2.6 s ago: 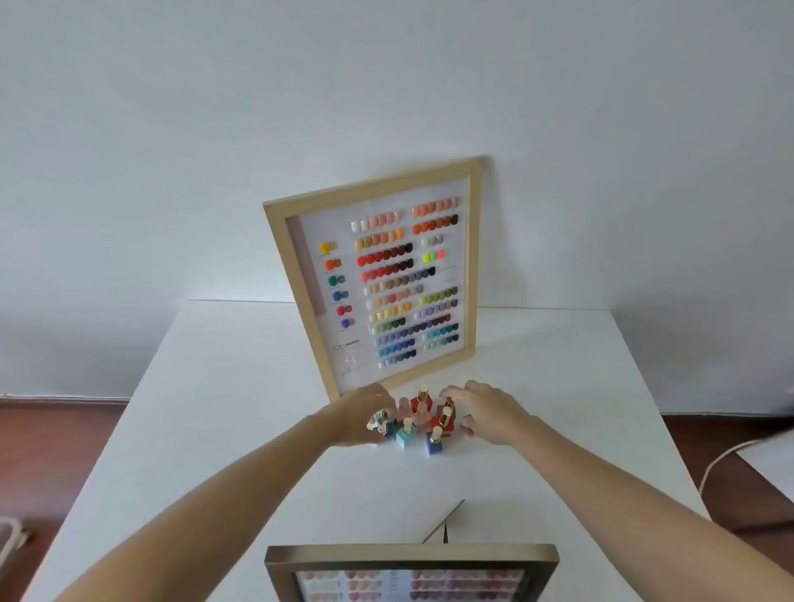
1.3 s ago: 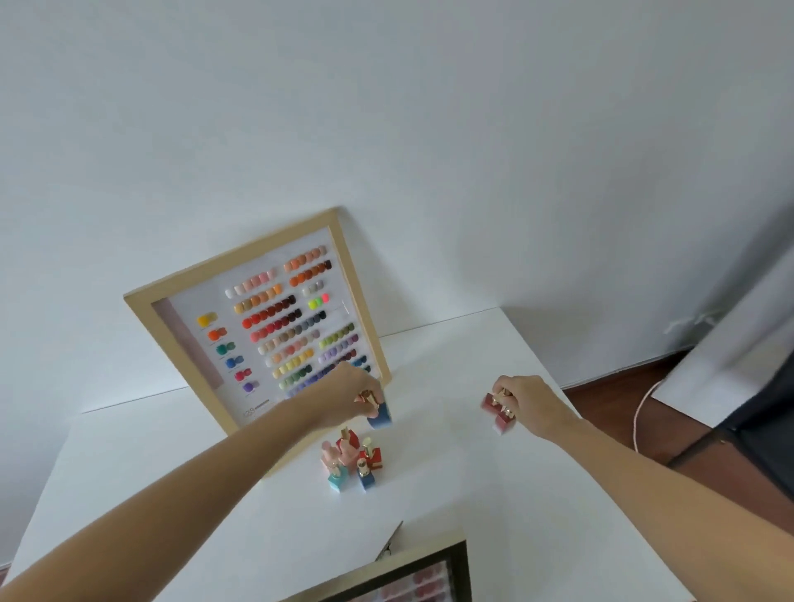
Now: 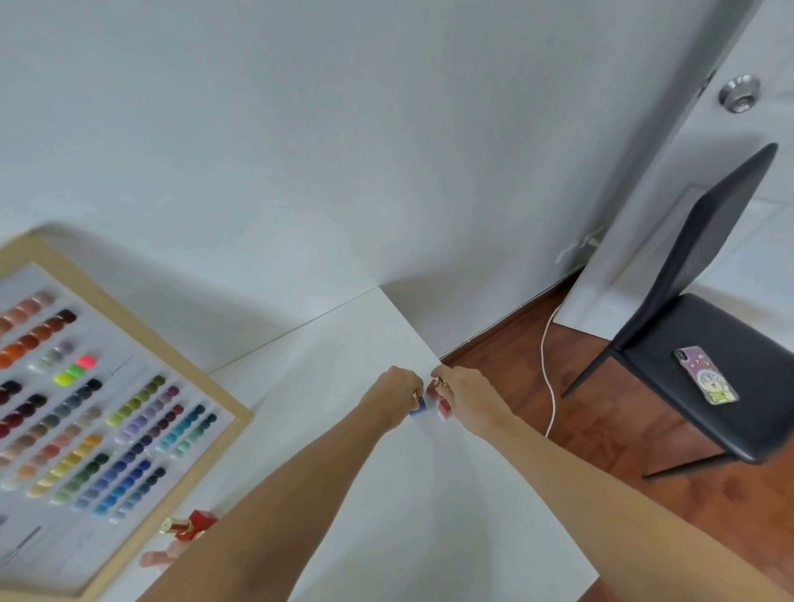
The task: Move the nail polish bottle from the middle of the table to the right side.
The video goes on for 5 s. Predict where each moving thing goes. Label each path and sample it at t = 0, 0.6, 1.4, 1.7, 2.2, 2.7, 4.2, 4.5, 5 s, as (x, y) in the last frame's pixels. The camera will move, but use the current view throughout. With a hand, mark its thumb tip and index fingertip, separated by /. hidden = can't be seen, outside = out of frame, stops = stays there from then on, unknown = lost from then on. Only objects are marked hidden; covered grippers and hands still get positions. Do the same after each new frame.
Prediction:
red nail polish bottle: (223, 540) (223, 540) (223, 540) (223, 540) (215, 553) (250, 531) (465, 438) stops
turquoise nail polish bottle: (179, 587) (179, 587) (179, 587) (179, 587) (169, 597) (149, 585) (432, 432) (429, 431) (424, 429)
pale pink nail polish bottle: (190, 553) (190, 553) (190, 553) (190, 553) (191, 558) (219, 542) (454, 422) stops
left hand: (403, 399)/(412, 401) (407, 414)/(414, 371) (132, 572)/(139, 537) outside/(175, 563) (164, 586)/(178, 562) (130, 585)/(147, 559) (429, 421)/(441, 414) (426, 418)/(435, 415) (403, 423)/(424, 400)
right hand: (448, 385)/(437, 379) (442, 392)/(440, 366) (262, 491)/(253, 481) (207, 543)/(184, 532) (182, 552)/(174, 554) (213, 520)/(218, 522) (470, 419)/(466, 422) (461, 419)/(460, 416) (453, 411)/(446, 394)

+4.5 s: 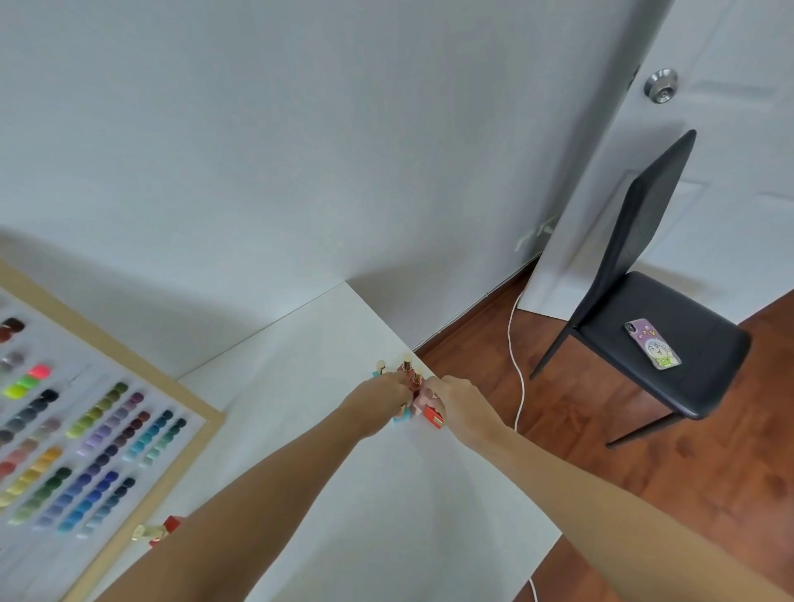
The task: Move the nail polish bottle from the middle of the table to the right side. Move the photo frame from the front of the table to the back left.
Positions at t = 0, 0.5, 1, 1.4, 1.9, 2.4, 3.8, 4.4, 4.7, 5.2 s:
blue nail polish bottle: (200, 572) (200, 572) (200, 572) (200, 572) (202, 574) (275, 513) (423, 432) (421, 435) stops
red nail polish bottle: (169, 526) (169, 526) (169, 526) (169, 526) (170, 536) (214, 514) (405, 430) stops
left hand: (398, 401)/(407, 398) (376, 406)/(394, 383) (172, 476)/(187, 444) (141, 546)/(158, 506) (145, 535)/(160, 516) (193, 505)/(203, 489) (408, 417)/(408, 400) (394, 419)/(399, 402) (348, 442)/(349, 422) outside
right hand: (431, 398)/(430, 396) (423, 390)/(414, 375) (290, 439)/(280, 438) (208, 531)/(187, 531) (193, 573)/(197, 568) (270, 507)/(272, 505) (425, 424)/(424, 421) (411, 425)/(409, 401) (397, 423)/(393, 402) (328, 568)/(319, 555)

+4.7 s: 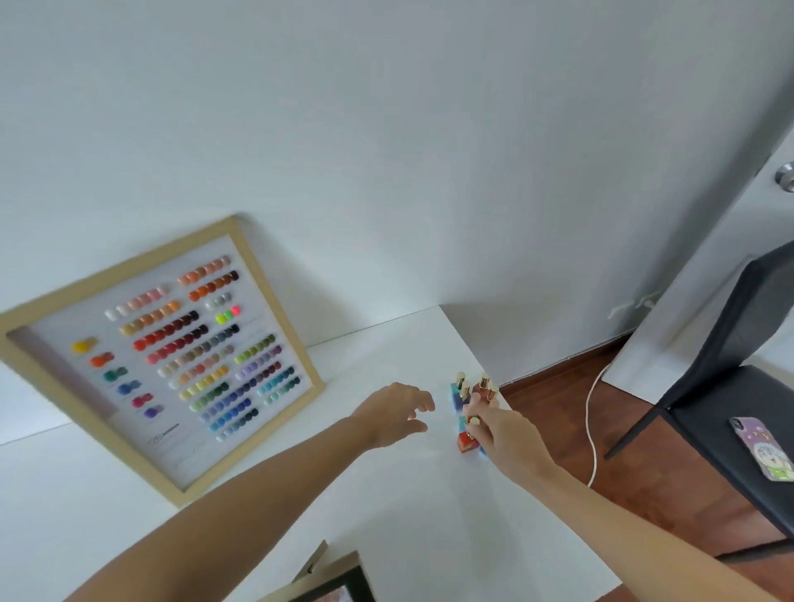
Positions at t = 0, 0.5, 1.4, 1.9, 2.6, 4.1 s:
small bronze swatch photo frame: (329, 588) (329, 588) outside outside outside outside
left hand: (426, 422)/(429, 407) (213, 514)/(223, 490) outside outside outside outside
right hand: (469, 418)/(467, 402) (398, 505)/(392, 493) outside/(367, 587) outside outside (19, 590)/(43, 551)

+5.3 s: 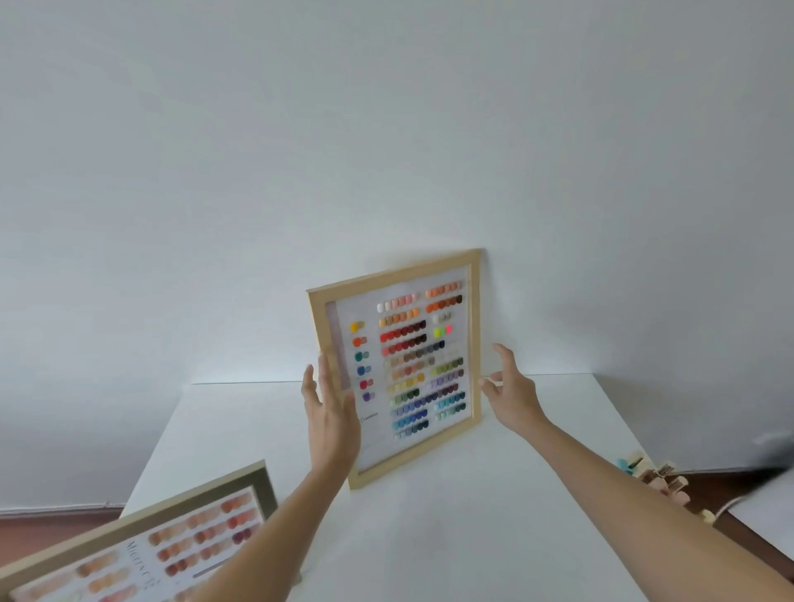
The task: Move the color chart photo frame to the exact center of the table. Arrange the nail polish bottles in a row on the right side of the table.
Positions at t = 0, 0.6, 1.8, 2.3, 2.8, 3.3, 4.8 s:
large light-wood color chart frame: (402, 365) (408, 360) (431, 331) (430, 331) (419, 328) stops
left hand: (346, 384)/(321, 350) (343, 399)/(328, 354) (360, 342)/(354, 301) (369, 341)/(358, 298) (388, 351)/(384, 305) (502, 400)/(506, 371) (629, 449)/(640, 440)
right hand: (482, 379)/(494, 345) (470, 355)/(480, 307) (501, 346)/(515, 299) (497, 349)/(517, 300) (527, 365)/(546, 315) (638, 424)/(638, 401) (671, 493)/(667, 483)

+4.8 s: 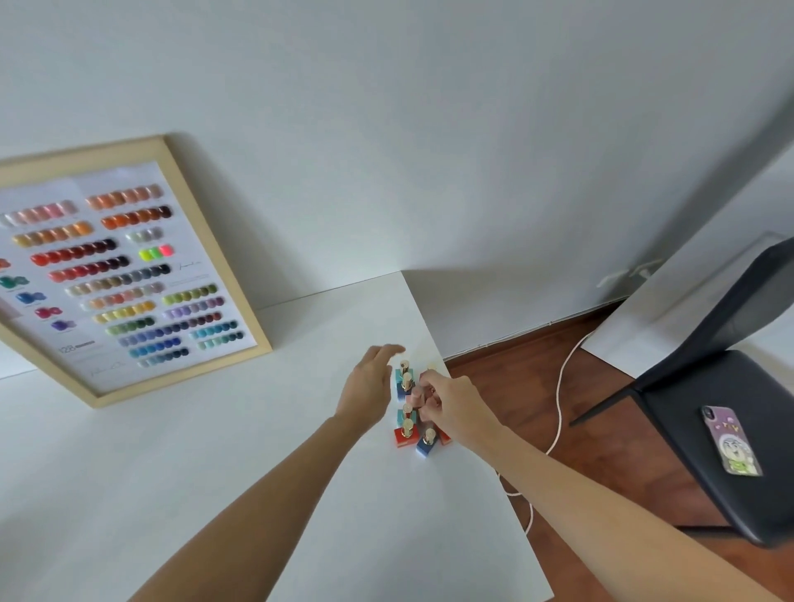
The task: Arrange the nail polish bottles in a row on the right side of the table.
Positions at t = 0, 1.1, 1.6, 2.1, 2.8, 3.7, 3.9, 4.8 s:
turquoise nail polish bottle: (402, 374) hidden (382, 393) (368, 360) (349, 316) (368, 279) (369, 278) (362, 274)
turquoise nail polish bottle: (403, 418) (401, 416) (383, 415) (379, 410) (348, 325) (367, 285) stops
pale pink nail polish bottle: hidden hidden (413, 406) (418, 399) (390, 302) (379, 277) stops
pale pink nail polish bottle: (412, 405) hidden hidden (405, 403) (379, 297) (375, 267) stops
left hand: (384, 365)/(401, 350) (402, 409)/(411, 396) (365, 426)/(382, 409) (365, 403)/(378, 399) (339, 315)/(346, 308) (355, 279)/(370, 271) (359, 281)/(369, 260) (367, 292)/(364, 289)
right hand: (421, 400)/(421, 390) (411, 392)/(415, 391) (414, 392)/(416, 391) (419, 393)/(418, 393) (400, 278)/(394, 277) (383, 256)/(382, 264) (379, 258)/(373, 261) (389, 277)/(389, 286)

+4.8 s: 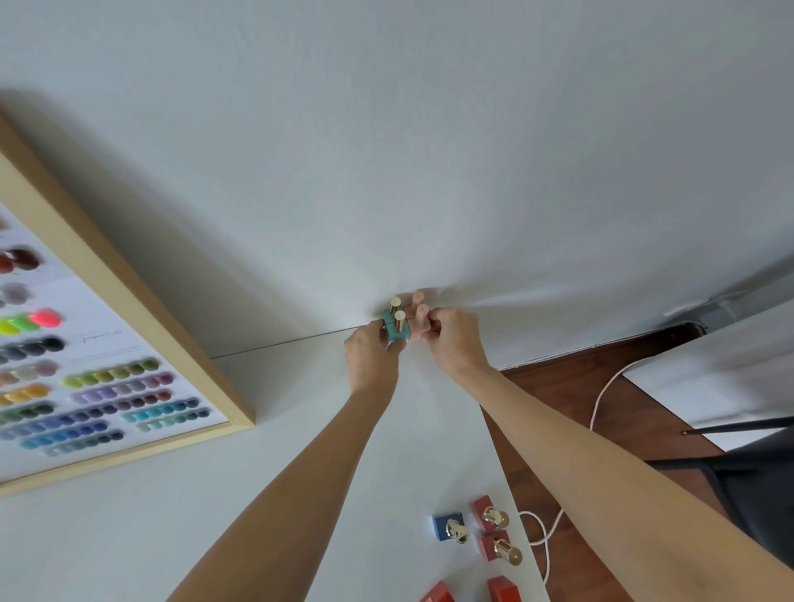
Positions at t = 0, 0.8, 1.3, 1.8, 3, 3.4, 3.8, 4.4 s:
red nail polish bottle: (438, 595) (438, 595) (440, 589) (417, 592) (338, 435) (334, 361) (346, 338) (351, 329)
pair of dusty rose nail polish bottles: (494, 530) (494, 530) (495, 536) (496, 535) (411, 404) (369, 358) (368, 342) (369, 336)
left hand: (398, 342)/(393, 335) (422, 518)/(429, 513) outside outside (318, 445)/(332, 427) (303, 364)/(322, 345) (314, 338)/(332, 328) (324, 332)/(337, 321)
right hand: (432, 326)/(431, 338) (552, 504)/(521, 506) (523, 575)/(509, 563) (521, 566)/(520, 550) (431, 397)/(421, 398) (390, 360)/(369, 362) (379, 335)/(366, 332) (379, 330)/(374, 327)

